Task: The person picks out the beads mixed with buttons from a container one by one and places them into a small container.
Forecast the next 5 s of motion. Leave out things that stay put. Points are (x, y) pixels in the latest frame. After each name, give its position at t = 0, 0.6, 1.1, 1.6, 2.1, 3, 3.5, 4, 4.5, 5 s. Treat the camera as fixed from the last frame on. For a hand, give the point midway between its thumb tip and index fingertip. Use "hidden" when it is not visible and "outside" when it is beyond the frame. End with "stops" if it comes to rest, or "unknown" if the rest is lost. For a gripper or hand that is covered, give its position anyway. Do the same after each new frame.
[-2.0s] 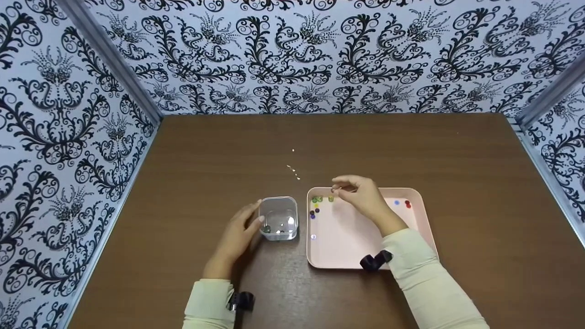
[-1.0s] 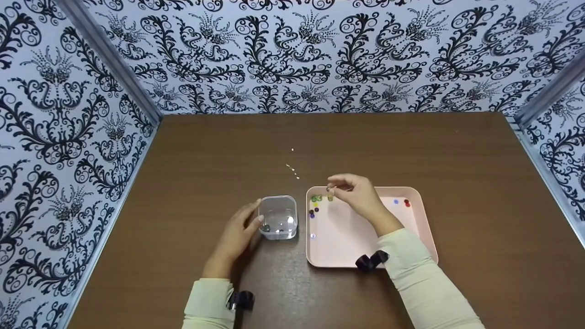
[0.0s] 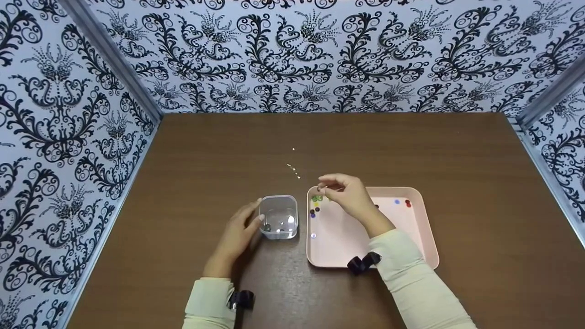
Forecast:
dark translucent bead: (319, 189) (312, 190) (306, 193) (298, 196) (292, 199) (284, 203) (280, 207) (279, 209) stops
right hand: (322, 188) (315, 190) (308, 193) (300, 196) (292, 199) (284, 204) (280, 208) (277, 211) stops

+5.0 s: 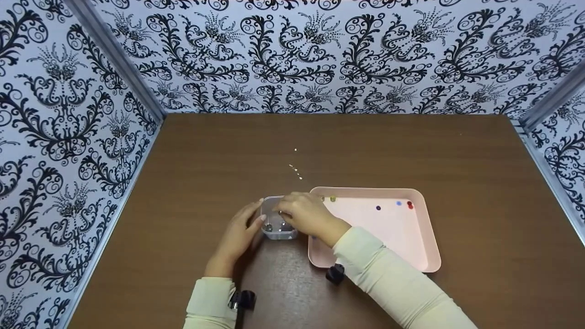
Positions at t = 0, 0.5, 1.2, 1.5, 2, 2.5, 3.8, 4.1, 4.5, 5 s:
dark translucent bead: (280, 212) (276, 215) (270, 219) stops
right hand: (278, 215) (274, 210) (279, 203) (282, 200) (291, 194) (301, 188) (324, 175) (325, 177) (329, 179) (332, 181)

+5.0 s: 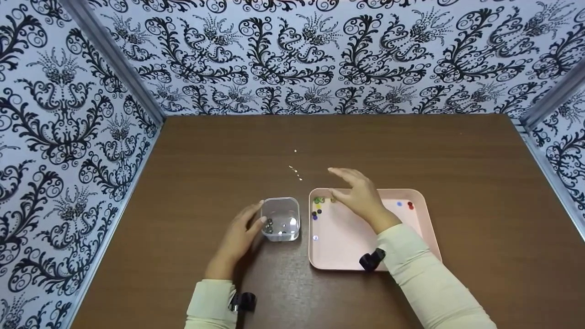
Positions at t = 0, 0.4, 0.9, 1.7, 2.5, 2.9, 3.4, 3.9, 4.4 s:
right hand: (331, 182) (333, 185) (332, 191) (333, 198) (335, 201) stops

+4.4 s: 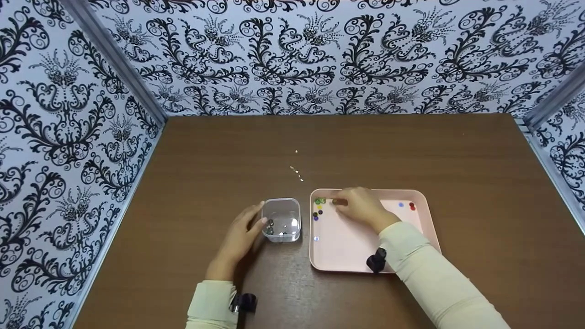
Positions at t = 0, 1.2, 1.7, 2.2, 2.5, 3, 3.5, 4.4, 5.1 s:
yellow translucent bead: (335, 202) (334, 202) (334, 202) (332, 201) (331, 201) (330, 200) (328, 199) (327, 196) (325, 194)
right hand: (336, 205) (334, 205) (334, 204) (336, 204) (334, 204) (331, 202) (331, 199) (329, 196) (328, 195)

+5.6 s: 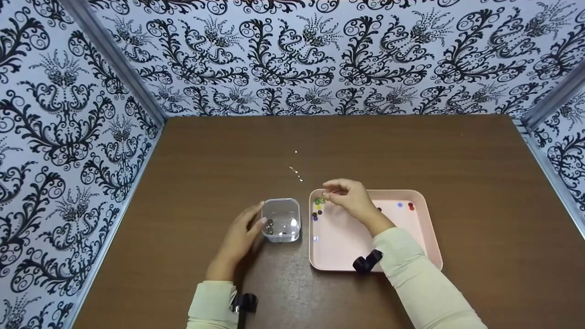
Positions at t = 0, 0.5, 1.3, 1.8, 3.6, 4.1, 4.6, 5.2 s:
yellow translucent bead: (324, 194) (322, 193) (318, 192) (314, 193) (299, 198) (296, 201) (292, 203) (287, 206)
right hand: (326, 195) (325, 193) (321, 192) (317, 193) (301, 199) (297, 201) (292, 204) (286, 207)

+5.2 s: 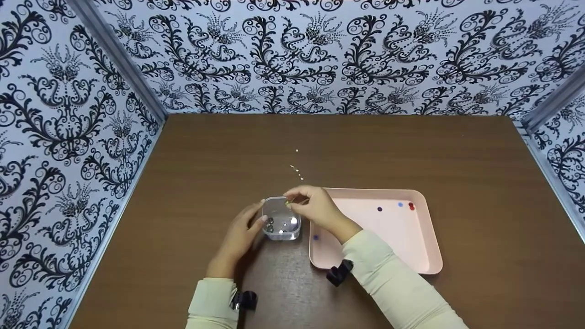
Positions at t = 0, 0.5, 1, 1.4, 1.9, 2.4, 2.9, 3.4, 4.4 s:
yellow translucent bead: (288, 204) (285, 206) (283, 208) (281, 210) (280, 211) (275, 223) stops
right hand: (287, 205) (285, 207) (282, 210) (281, 212) (278, 215) (274, 212) (278, 208) (285, 202) (301, 188)

